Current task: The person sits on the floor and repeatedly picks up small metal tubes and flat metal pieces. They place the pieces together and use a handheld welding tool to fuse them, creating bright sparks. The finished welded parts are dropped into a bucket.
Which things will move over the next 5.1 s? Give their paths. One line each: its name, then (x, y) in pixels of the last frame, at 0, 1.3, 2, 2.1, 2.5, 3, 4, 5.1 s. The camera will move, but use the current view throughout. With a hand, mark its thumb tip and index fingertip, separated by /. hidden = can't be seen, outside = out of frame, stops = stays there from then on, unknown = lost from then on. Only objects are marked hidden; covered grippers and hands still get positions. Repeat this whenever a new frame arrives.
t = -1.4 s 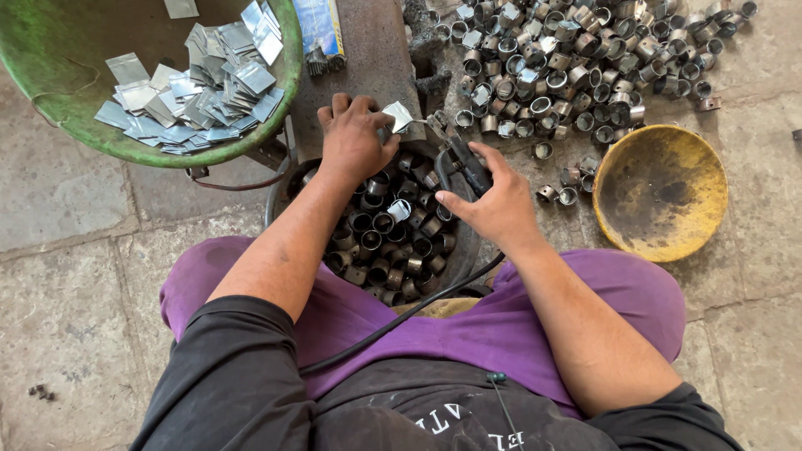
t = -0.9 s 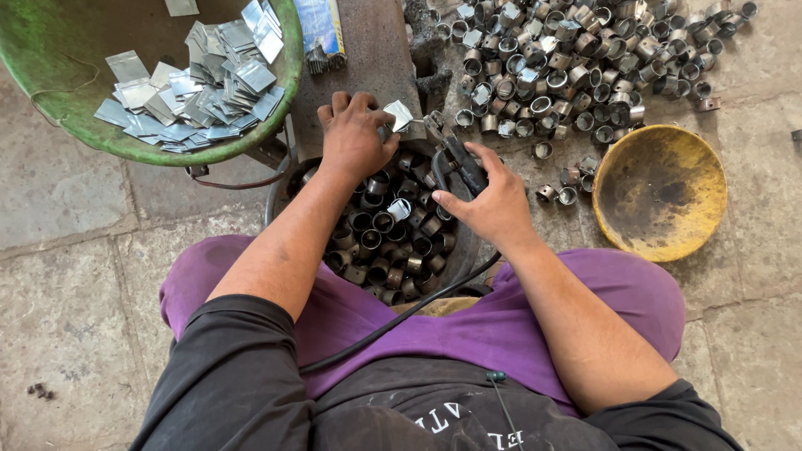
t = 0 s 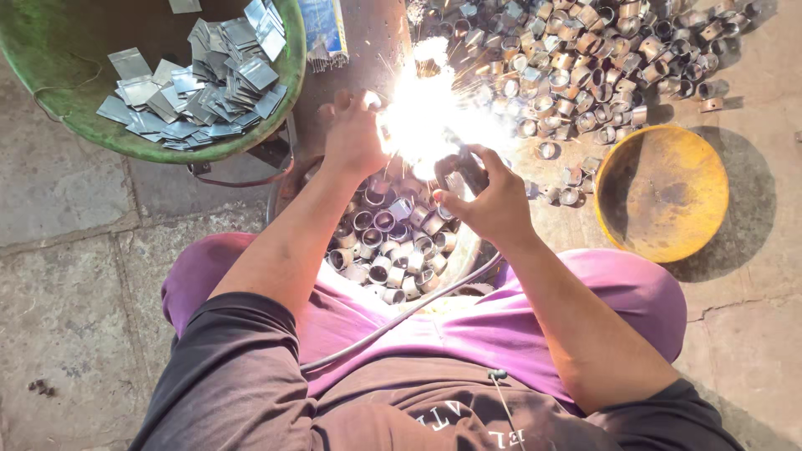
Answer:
black welding electrode holder: (464, 165) (431, 161) (429, 163) (435, 175) (528, 129) (545, 125) (625, 119) (601, 115)
left hand: (387, 137)/(383, 121) (358, 92)/(350, 65) (346, 92)/(346, 57) (337, 91)/(341, 48) (386, 138)/(390, 61) (402, 144)/(428, 92) (467, 221)/(465, 215) (463, 229)/(451, 216)
right hand: (438, 197)/(466, 152) (409, 199)/(440, 148) (410, 202)/(434, 147) (412, 200)/(439, 142) (534, 128)/(533, 117) (557, 123)/(549, 113) (659, 115)/(622, 117) (627, 110)/(597, 112)

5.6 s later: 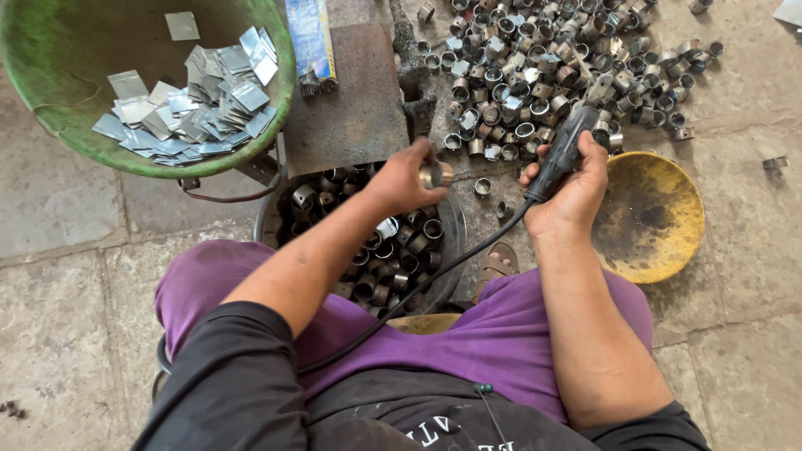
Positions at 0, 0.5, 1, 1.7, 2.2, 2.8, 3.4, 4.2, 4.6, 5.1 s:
black welding electrode holder: (565, 145) (552, 150) (550, 154) (550, 159) (542, 164) (499, 156) (478, 160) (440, 186) stops
short metal tube: (436, 175) (392, 142) (383, 146) stops
flat square metal plate: hidden hidden hidden hidden (277, 88) (382, 144) stops
left hand: (441, 197)/(428, 164) (402, 165)/(390, 129) (388, 168)/(382, 146) (264, 121)/(253, 106) (287, 105)/(275, 84) (383, 163)/(371, 131) (381, 163)/(370, 125) (384, 160)/(377, 151) stops
right hand: (592, 137)/(565, 139) (571, 142)/(549, 146) (570, 143)/(548, 147) (570, 149)/(548, 152) (557, 150)/(537, 156) (496, 167)/(505, 149) (460, 186)/(490, 154) (419, 217)/(450, 173) stops

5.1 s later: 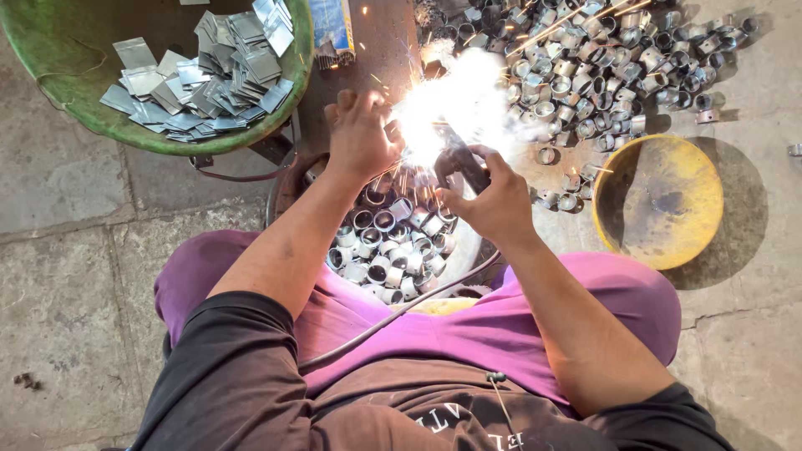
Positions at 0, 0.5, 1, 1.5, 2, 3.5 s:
black welding electrode holder: (461, 163) (465, 158) (438, 160) (439, 165) (520, 131) (630, 123)
left hand: (396, 136)/(391, 120) (380, 108)/(374, 80) (366, 93)/(358, 65) (363, 90)/(355, 62) (377, 110)/(373, 49) (380, 214)/(382, 199)
right hand: (440, 192)/(468, 150) (438, 188)/(478, 131) (418, 204)/(448, 144) (420, 204)/(450, 143) (531, 127)/(528, 107) (639, 132)/(646, 112)

